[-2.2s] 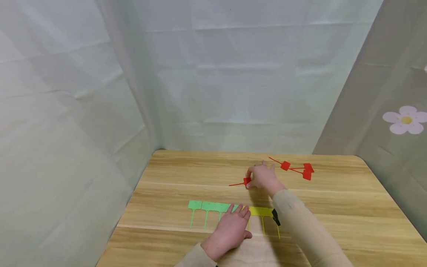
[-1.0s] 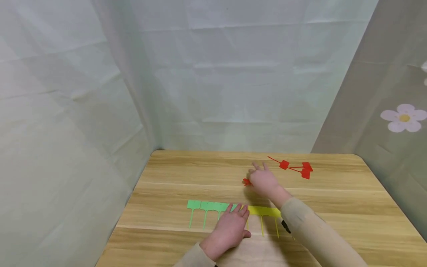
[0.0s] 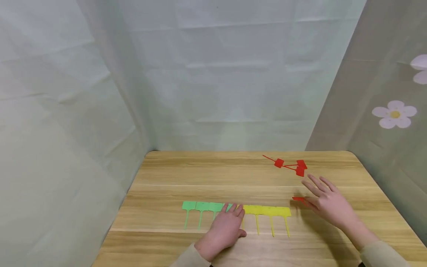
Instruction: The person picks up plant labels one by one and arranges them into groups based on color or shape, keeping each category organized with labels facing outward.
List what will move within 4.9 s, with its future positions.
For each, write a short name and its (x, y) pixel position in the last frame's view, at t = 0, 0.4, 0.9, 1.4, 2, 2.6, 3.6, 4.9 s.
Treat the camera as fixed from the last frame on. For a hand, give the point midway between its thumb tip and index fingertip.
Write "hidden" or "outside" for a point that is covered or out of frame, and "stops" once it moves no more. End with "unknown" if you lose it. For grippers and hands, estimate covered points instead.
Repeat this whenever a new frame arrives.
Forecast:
red T-shaped plant label: (300, 199) (303, 212) (300, 214) stops
right hand: (299, 200) (306, 213) (301, 215) (299, 214) (299, 214) (299, 214) (301, 210) (279, 168)

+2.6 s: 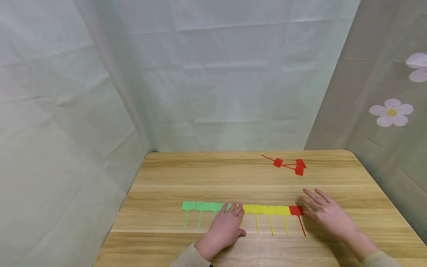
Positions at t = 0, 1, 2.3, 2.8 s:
right hand: (298, 213) (300, 209) (278, 168) (271, 163)

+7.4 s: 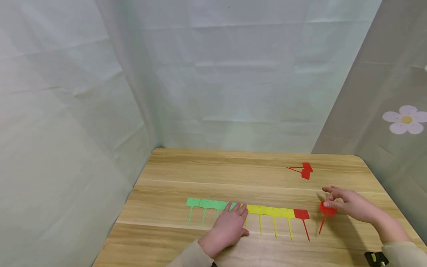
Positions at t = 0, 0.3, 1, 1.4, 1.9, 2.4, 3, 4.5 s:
red T-shaped plant label: hidden (328, 213) (320, 218) (318, 218) (318, 217) (317, 218) (318, 217) hidden

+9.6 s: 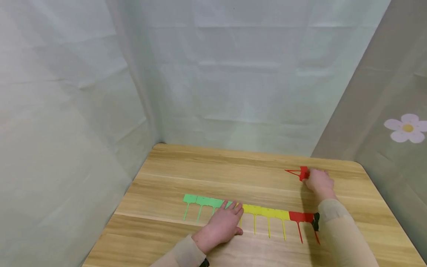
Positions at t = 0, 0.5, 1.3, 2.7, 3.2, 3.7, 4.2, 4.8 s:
red T-shaped plant label: (303, 176) (303, 176) (304, 179) (313, 178) (320, 185) (324, 196) (327, 206) (331, 218)
right hand: (301, 179) (302, 179) (301, 183) (311, 179) (318, 187) (321, 196) (325, 204) (326, 211)

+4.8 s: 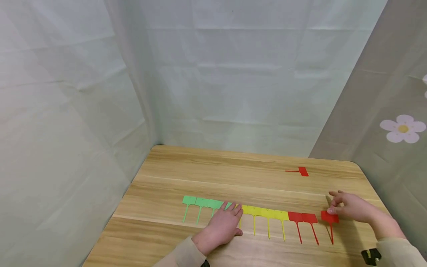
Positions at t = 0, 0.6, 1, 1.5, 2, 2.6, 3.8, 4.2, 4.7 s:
right hand: (325, 211) (319, 214) (318, 214) (317, 214) (316, 213) (316, 212) (312, 193) (306, 179) unknown

